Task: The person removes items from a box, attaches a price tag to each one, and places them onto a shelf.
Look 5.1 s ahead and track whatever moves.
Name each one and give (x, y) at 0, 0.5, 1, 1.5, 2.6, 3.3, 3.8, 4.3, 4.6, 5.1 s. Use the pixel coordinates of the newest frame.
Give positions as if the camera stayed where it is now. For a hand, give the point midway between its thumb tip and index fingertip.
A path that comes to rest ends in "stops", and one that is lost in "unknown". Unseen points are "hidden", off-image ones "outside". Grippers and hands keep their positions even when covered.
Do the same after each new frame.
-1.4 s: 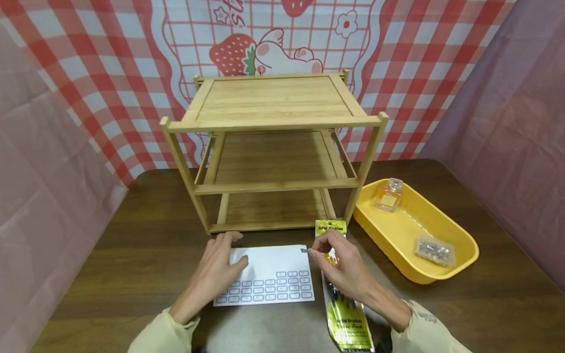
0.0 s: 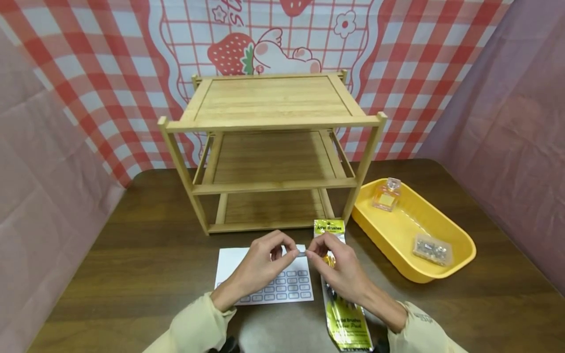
small price tag sticker: (302, 254) (305, 254) (314, 261) (322, 268) (332, 279) (334, 283) stops
left hand: (302, 253) (306, 251) (314, 257) (323, 264) (332, 276) (333, 280) (335, 282) stops
right hand: (314, 254) (317, 253) (326, 259) (334, 266) (342, 278) (344, 281) stops

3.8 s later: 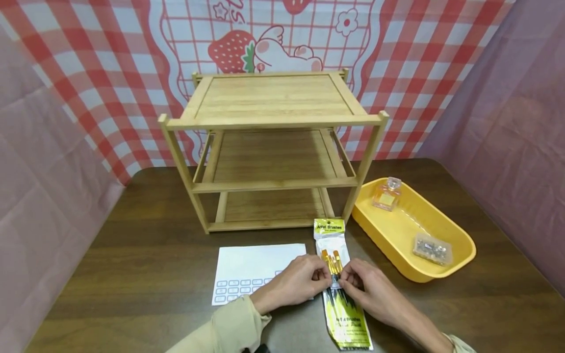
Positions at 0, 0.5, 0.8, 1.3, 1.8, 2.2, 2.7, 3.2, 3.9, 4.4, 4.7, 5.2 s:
left hand: (334, 281) (334, 281) (336, 283) (337, 283) (335, 283) (336, 282) (332, 272) (323, 258) (322, 261) (322, 262) (323, 260) (328, 252)
right hand: (346, 282) (345, 284) (345, 284) (345, 284) (347, 283) (347, 282) (350, 277) (356, 265) (356, 267) (356, 268) (356, 265) (358, 259)

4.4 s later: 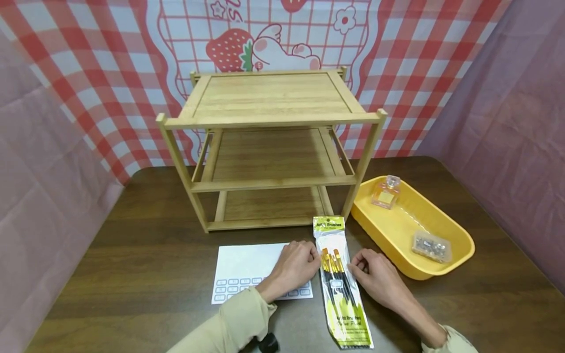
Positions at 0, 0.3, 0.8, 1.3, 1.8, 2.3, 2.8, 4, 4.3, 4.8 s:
small price tag sticker: (336, 283) (338, 281) (339, 278) (337, 275) (336, 270) (334, 262) (335, 260) (344, 250) (344, 247) (346, 241)
pack of artist brushes: (338, 277) (340, 275) (341, 271) (340, 266) (340, 260) (339, 252) (340, 250) (351, 238) (352, 235) (355, 229)
left hand: (321, 260) (322, 258) (327, 250) (332, 244) (335, 242) (333, 233) (333, 233) (262, 202) (232, 190) (197, 183)
right hand: (355, 266) (356, 263) (358, 257) (359, 255) (354, 264) (348, 267) (349, 266) (359, 257) (358, 252) (361, 248)

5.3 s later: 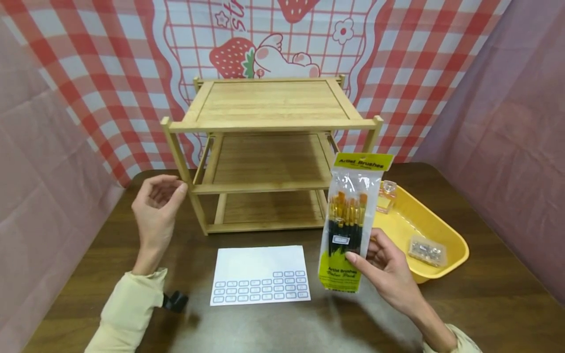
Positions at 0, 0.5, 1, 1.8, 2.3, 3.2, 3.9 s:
small price tag sticker: (341, 239) (339, 234) (337, 223) (332, 192) (318, 170) (315, 137) (307, 114)
pack of artist brushes: (350, 227) (348, 222) (347, 208) (342, 174) (328, 149) (324, 116) (315, 92)
right hand: (355, 247) (354, 242) (352, 231) (348, 200) (334, 177) (331, 148) (324, 125)

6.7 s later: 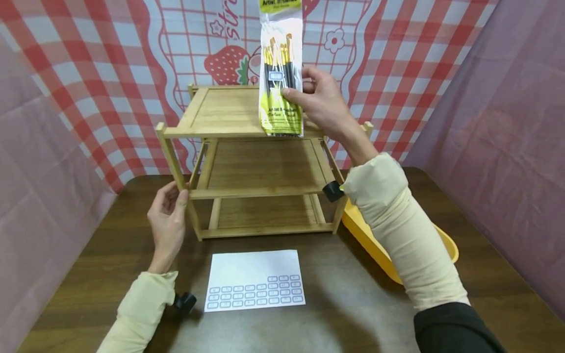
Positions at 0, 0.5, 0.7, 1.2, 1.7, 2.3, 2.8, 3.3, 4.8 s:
small price tag sticker: (275, 76) (275, 79) (274, 82) (274, 89) (272, 98) (271, 102) stops
pack of artist brushes: (281, 67) (280, 71) (279, 74) (277, 83) (275, 93) (274, 98) stops
right hand: (292, 88) (289, 90) (289, 91) (289, 94) (288, 99) (288, 103) (286, 106) (291, 97) (342, 164)

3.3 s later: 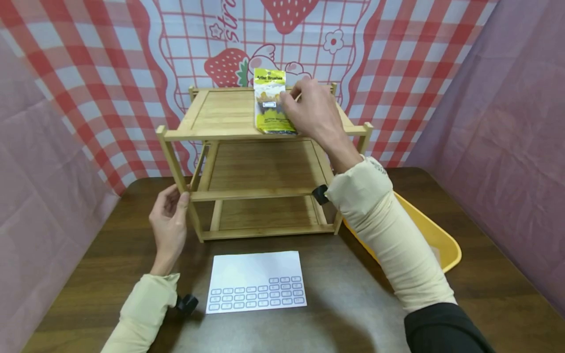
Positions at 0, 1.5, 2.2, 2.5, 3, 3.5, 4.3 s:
left hand: (192, 188) (188, 194) (216, 203) (237, 211) (265, 215) (288, 219) (316, 224)
right hand: (290, 99) (341, 165) (359, 184) (367, 189) (379, 197) (389, 199) (394, 198)

